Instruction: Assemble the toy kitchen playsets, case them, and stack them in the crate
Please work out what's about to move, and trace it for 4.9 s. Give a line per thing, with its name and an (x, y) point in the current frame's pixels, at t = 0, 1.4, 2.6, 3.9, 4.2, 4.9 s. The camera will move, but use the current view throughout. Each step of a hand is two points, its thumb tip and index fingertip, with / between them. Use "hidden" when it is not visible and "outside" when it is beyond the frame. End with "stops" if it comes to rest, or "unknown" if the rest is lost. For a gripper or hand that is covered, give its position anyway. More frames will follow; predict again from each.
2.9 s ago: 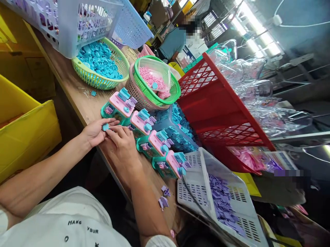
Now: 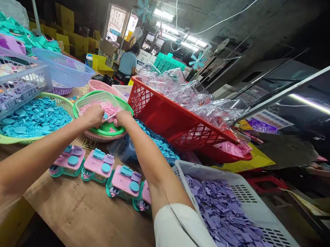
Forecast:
left hand: (104, 121)/(101, 119) (94, 111)/(92, 106) (84, 110)/(87, 106) (98, 110)/(107, 106) unknown
right hand: (116, 125)/(117, 120) (117, 120)/(116, 121) (104, 102)/(105, 101) (123, 95)/(125, 101) (165, 222)/(170, 236) outside

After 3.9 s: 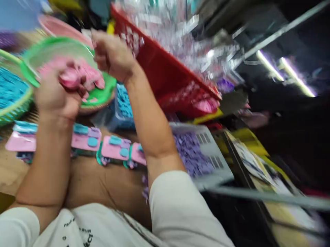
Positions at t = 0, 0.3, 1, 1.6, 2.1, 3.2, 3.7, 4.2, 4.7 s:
pink and teal toy kitchen playset: (137, 155) (137, 155) (137, 155) (137, 155) (137, 155) (137, 155) (144, 156) (139, 152) (140, 154)
pink toy sink basin: hidden hidden (142, 189) (145, 193) (142, 190) (138, 191) (144, 172) hidden hidden
right hand: (96, 45)/(101, 55) (154, 180)/(159, 189) (154, 196)/(148, 191) (150, 194)/(143, 191) (151, 193)/(145, 191) (148, 191)/(143, 192) (145, 180)/(141, 171) (142, 159)/(139, 155) (142, 161)/(137, 158)

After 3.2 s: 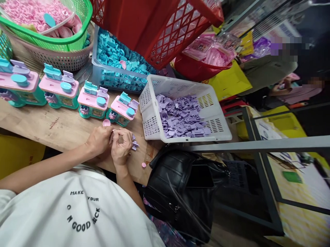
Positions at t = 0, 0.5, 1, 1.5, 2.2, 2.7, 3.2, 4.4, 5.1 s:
pink toy sink basin: (112, 136) (114, 115) hidden hidden (123, 107) stops
pink toy sink basin: hidden hidden hidden hidden (114, 134) (105, 128) (110, 131) (109, 132) (105, 130)
left hand: (112, 133)/(111, 135) (114, 118)/(116, 124) (113, 125)/(115, 111) (115, 125)/(117, 118) (115, 134)/(113, 135) (109, 130)/(108, 125) (117, 133)/(113, 129) (111, 132)/(110, 134) (106, 128)/(106, 132)
right hand: (116, 132)/(113, 134) (115, 123)/(113, 116) (118, 109)/(116, 107) (119, 112)/(115, 110) (117, 138)/(116, 136) (116, 137)/(116, 139) (123, 128)/(122, 130) (114, 132)/(116, 133) (109, 130)/(107, 134)

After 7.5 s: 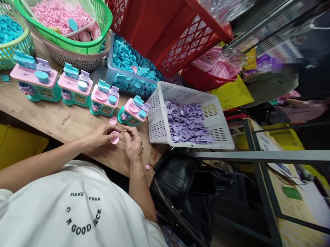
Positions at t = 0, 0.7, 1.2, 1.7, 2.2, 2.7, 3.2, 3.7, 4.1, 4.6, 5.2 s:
pink and teal toy kitchen playset: (75, 86) (75, 86) (75, 86) (75, 86) (75, 86) (75, 86) (75, 86) (75, 86) (75, 86) (75, 86) (71, 93)
pink toy sink basin: (114, 138) (113, 138) (114, 136) (114, 131) (114, 132) (113, 133) (114, 136) (112, 130) (107, 128) (96, 125) (67, 88)
left hand: (121, 135)/(121, 134) (120, 134)/(117, 137) (118, 132)/(117, 133) (118, 132)/(115, 133) (115, 132)/(114, 133) (113, 133)/(113, 134) (112, 134)/(113, 136) (110, 129)/(112, 130) (107, 128)/(106, 129) (95, 124)/(93, 129) (54, 80)/(62, 76)
right hand: (124, 132)/(122, 128) (119, 133)/(114, 127) (119, 131)/(117, 130) (121, 132)/(120, 134) (118, 133)/(118, 136) (117, 135)/(119, 136) (116, 136)/(118, 137) (112, 131)/(113, 132) (109, 129)/(107, 132) (95, 123)/(95, 127) (69, 92)/(72, 95)

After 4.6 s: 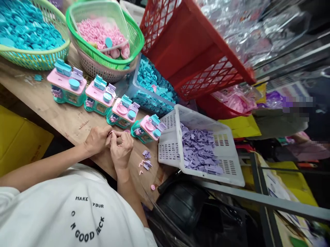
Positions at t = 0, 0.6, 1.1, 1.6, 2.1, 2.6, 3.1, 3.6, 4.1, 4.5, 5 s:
pink toy sink basin: (112, 134) (93, 94) (94, 90) (95, 86) stops
pink toy sink basin: (127, 132) (127, 132) (127, 132) (127, 132) (127, 136) (127, 141) stops
tiny pink toy faucet: hidden hidden hidden hidden (141, 157) (141, 157) (141, 157) (141, 157) (141, 157) (146, 159) (127, 142)
left hand: (111, 133)/(108, 137) (86, 86)/(93, 83) (91, 98)/(97, 97) (112, 126)/(116, 126) (132, 139)/(129, 139) (129, 140)/(125, 139) (129, 139)/(124, 141) (128, 141)/(124, 142) (131, 143)/(127, 141) (130, 145)/(126, 144) (125, 143)/(126, 144)
right hand: (114, 133)/(113, 136) (94, 97)/(95, 100) (97, 99)/(95, 101) (141, 139)/(137, 136) (162, 164)/(157, 158) (144, 156)/(143, 156) (147, 160)/(144, 159) (149, 163)/(145, 162) (149, 162)/(145, 160) (147, 160)/(144, 161) (129, 145)/(127, 147)

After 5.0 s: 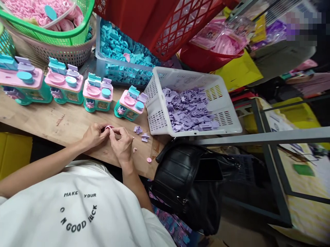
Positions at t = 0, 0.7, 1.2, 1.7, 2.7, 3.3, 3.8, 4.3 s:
pink and teal toy kitchen playset: (23, 84) (23, 84) (23, 84) (30, 97) (3, 89) (40, 93) (19, 82) (19, 82)
pink and teal toy kitchen playset: (64, 84) (64, 84) (64, 84) (64, 84) (64, 84) (50, 86) hidden hidden
pink and teal toy kitchen playset: (98, 94) (98, 94) (98, 94) (98, 94) (98, 94) (98, 94) (98, 94) (98, 103)
pink and teal toy kitchen playset: (130, 105) (130, 105) (130, 105) (130, 105) (130, 105) (130, 105) (131, 105) (125, 115)
pink toy sink basin: (56, 78) (56, 78) (56, 78) (56, 78) (56, 78) (68, 87) (67, 86) hidden
pink toy sink basin: (109, 128) (110, 130) (86, 127) (5, 91) hidden (26, 89) (4, 80) (4, 80)
tiny pink toy faucet: (110, 128) (110, 128) (89, 124) hidden hidden hidden hidden hidden
left hand: (109, 129)/(112, 130) (108, 132)/(109, 130) (93, 127)/(96, 133) outside/(5, 91) outside/(2, 64) (10, 81)/(11, 70) (63, 86)/(57, 63) (92, 102)/(104, 85)
right hand: (111, 130)/(111, 133) (110, 131)/(108, 135) (90, 136)/(86, 130) (15, 93)/(21, 96) outside/(2, 89) (65, 103)/(64, 78) (124, 110)/(122, 85) (114, 115)/(111, 93)

